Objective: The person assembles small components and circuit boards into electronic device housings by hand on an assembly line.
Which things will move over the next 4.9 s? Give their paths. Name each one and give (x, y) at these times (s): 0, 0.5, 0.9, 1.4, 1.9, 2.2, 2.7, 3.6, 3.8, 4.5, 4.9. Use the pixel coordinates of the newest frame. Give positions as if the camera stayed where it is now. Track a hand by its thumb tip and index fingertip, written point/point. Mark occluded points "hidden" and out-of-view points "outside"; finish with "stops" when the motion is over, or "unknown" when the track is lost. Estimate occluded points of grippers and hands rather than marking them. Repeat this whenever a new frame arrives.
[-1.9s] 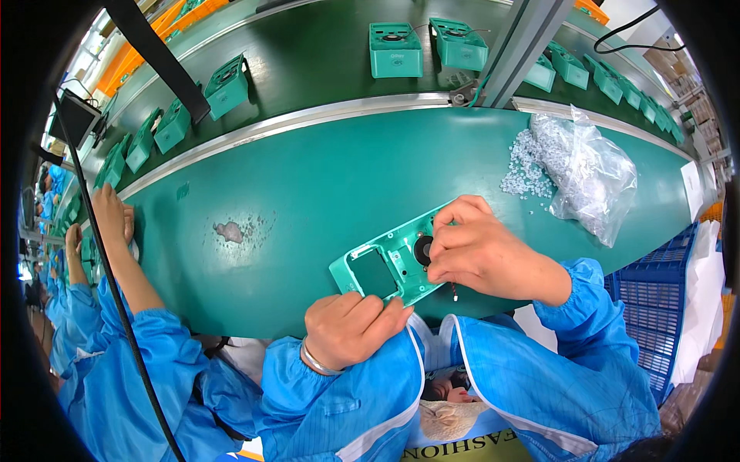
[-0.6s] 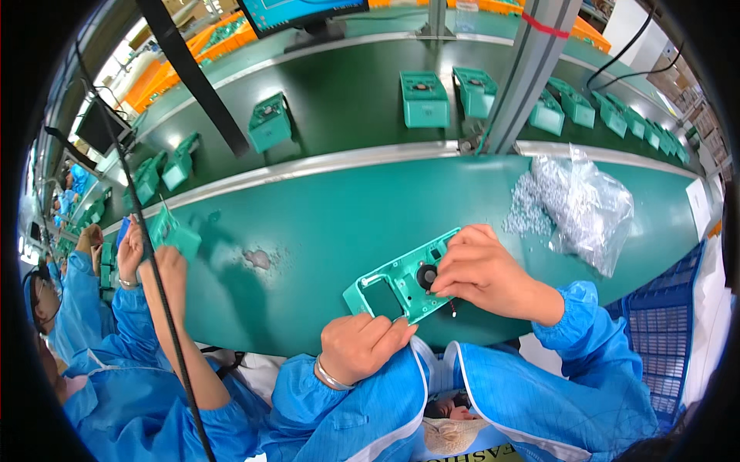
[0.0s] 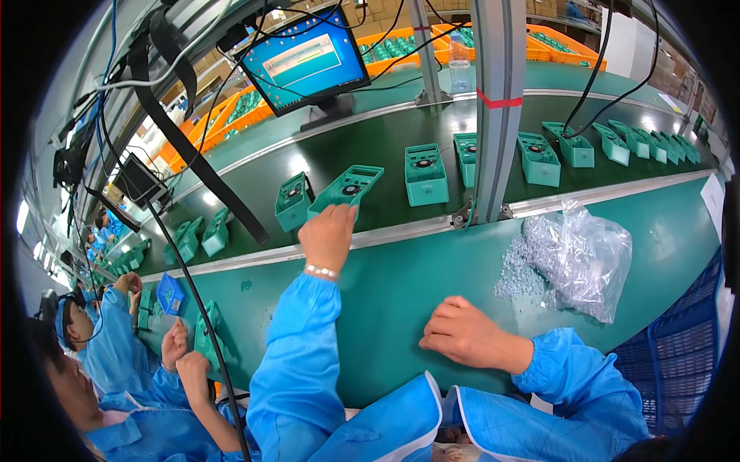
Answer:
green plastic housing with speaker: (346, 193) (386, 187) stops
green plastic housing with speaker: (294, 202) (294, 202) (302, 203) (396, 297) (424, 333) (426, 340) (421, 348) (415, 346) (419, 345) (428, 342) (428, 342)
left hand: (354, 209)/(346, 212) (333, 187)/(314, 171) (300, 217)/(289, 216) (374, 335)/(361, 342) (398, 374)/(375, 378) (404, 377)/(378, 385) (410, 380)/(383, 388) stops
right hand: (433, 348)/(426, 346) (439, 353)/(434, 348) (435, 343)/(437, 339) (517, 275)/(518, 273) (516, 278)/(515, 275) (514, 277)/(513, 277) (444, 325)/(443, 322) (449, 328)/(448, 320) (452, 334)/(445, 320) (521, 282)/(519, 279) (518, 281)/(515, 281)

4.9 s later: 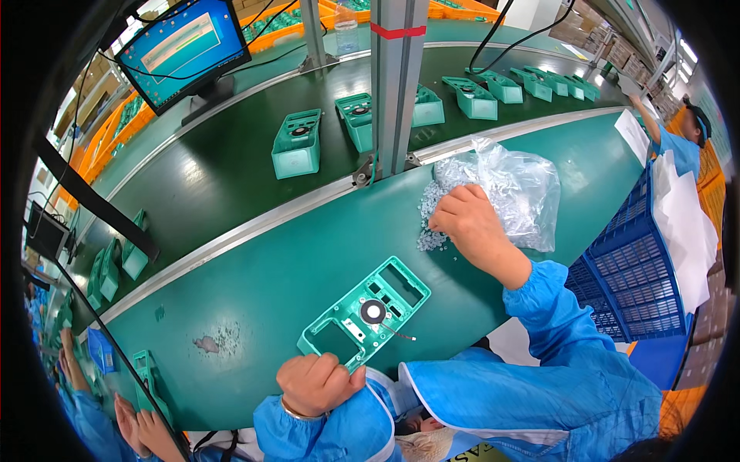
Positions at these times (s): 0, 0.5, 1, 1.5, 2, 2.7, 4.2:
green plastic housing with speaker: (365, 315) (356, 320) (353, 321) (352, 320) (351, 324) (343, 328) (325, 309)
left hand: (358, 365)/(333, 383) (360, 363)/(335, 382) (359, 363)/(335, 383) (358, 363)/(334, 383) (357, 365)/(336, 383) (363, 364)/(339, 382) (329, 351)/(306, 369)
right hand: (441, 227)/(437, 228) (446, 221)/(442, 221) (446, 222)/(440, 225) (446, 223)/(439, 223) (443, 222)/(438, 222) (396, 336)/(392, 332) (374, 316)/(374, 313)

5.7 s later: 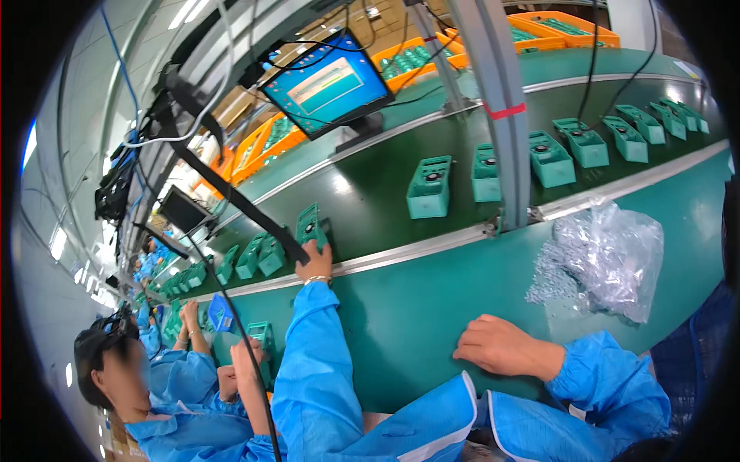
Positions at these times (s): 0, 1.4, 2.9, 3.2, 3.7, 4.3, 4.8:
green plastic housing with speaker: (310, 229) (459, 321) (457, 320) (458, 320) (453, 319) (428, 327) (415, 326)
left hand: (324, 246)/(308, 241) (441, 364)/(416, 369) (440, 364)/(415, 369) (441, 363)/(417, 370) (440, 362)/(415, 370) (447, 365)/(418, 374) (448, 369)/(423, 377)
right hand: (470, 359)/(457, 357) (542, 260)/(541, 257) (536, 259)/(537, 257) (541, 261)/(541, 258) (539, 258)/(539, 257) (486, 300)/(486, 296) (487, 302)/(482, 298)

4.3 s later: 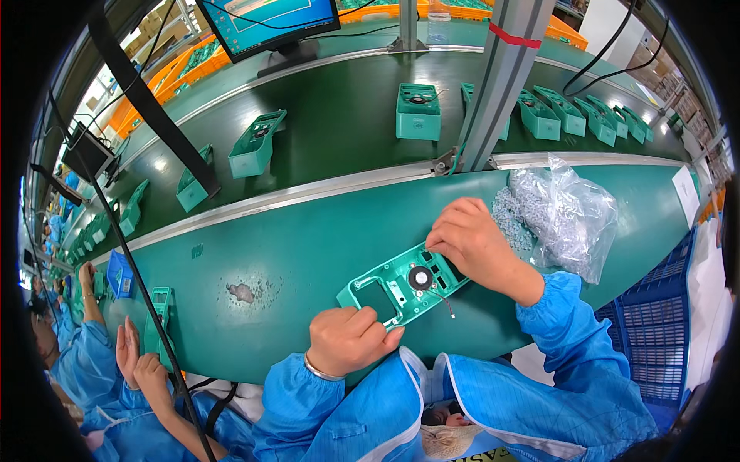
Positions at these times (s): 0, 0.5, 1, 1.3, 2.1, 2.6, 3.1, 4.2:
right hand: (434, 249)/(436, 244) (435, 251)/(431, 247) (436, 257)/(429, 247) (434, 264)/(426, 254) (496, 220)/(497, 216) (497, 221)/(495, 219) (484, 228)/(484, 224) (445, 306)/(430, 298)

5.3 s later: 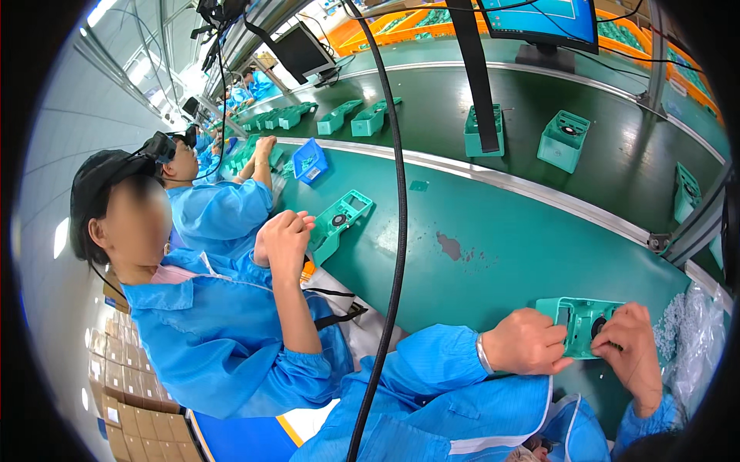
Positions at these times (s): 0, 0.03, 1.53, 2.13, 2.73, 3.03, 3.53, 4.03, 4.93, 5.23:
green plastic housing with speaker: (584, 327) (585, 328) (584, 249) (536, 121) (481, 113) (508, 107) (536, 127) stops
green plastic housing with speaker: (483, 131) (483, 131) (483, 131) (483, 131) (483, 131) (483, 131) (483, 131) (562, 123) (613, 291) (610, 321)
left hand: (563, 356)/(538, 353) (562, 356)/(537, 353) (556, 312)/(539, 308) (504, 179)/(491, 167) (473, 125)/(463, 134) (497, 120)/(485, 133) (508, 131)/(499, 117) (555, 177)/(542, 163) (543, 305)/(528, 297) (550, 326)/(531, 313)
right hand: (594, 355)/(599, 348) (594, 355)/(599, 348) (605, 327)/(612, 324) (577, 337)/(581, 334) (570, 336)/(575, 335) (571, 338)/(575, 337) (573, 339)/(576, 337) (576, 343)/(579, 341) (625, 334)/(628, 332) (677, 331)/(681, 329)

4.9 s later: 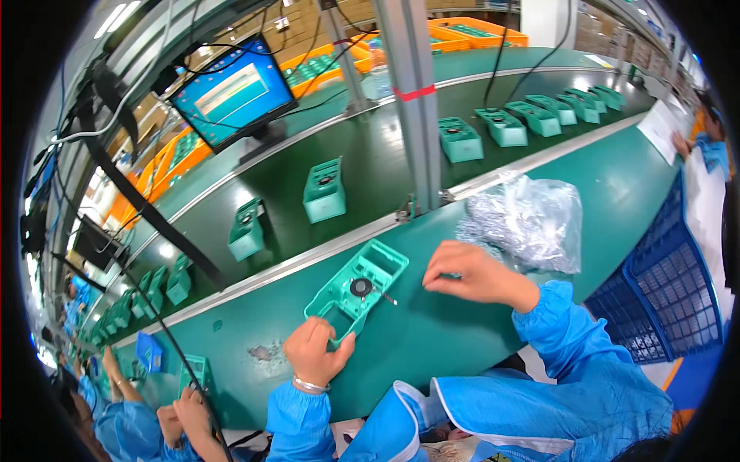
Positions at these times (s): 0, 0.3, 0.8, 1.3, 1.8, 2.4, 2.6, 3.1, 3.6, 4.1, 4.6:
green plastic housing with speaker: (356, 291) (381, 305) (380, 307) (380, 307) (380, 306) (381, 307) (382, 307) (381, 306) (385, 310) (383, 316) (384, 317)
left hand: (349, 333)/(330, 339) (369, 341)/(345, 346) (368, 342)/(345, 349) (367, 342)/(343, 351) (363, 343)/(343, 350) (365, 345)/(342, 352) (365, 344)/(343, 353) (365, 343)/(343, 351) (375, 346)/(350, 354) stops
right hand: (430, 292)/(432, 288) (489, 236)/(491, 232) (469, 251)/(468, 248) (469, 257)/(468, 255) (472, 251)/(473, 248) (472, 251)/(473, 249) (475, 252)/(472, 251) (472, 253)/(472, 250) (418, 275)/(416, 272) (397, 282)/(394, 280) (402, 291)/(394, 285)

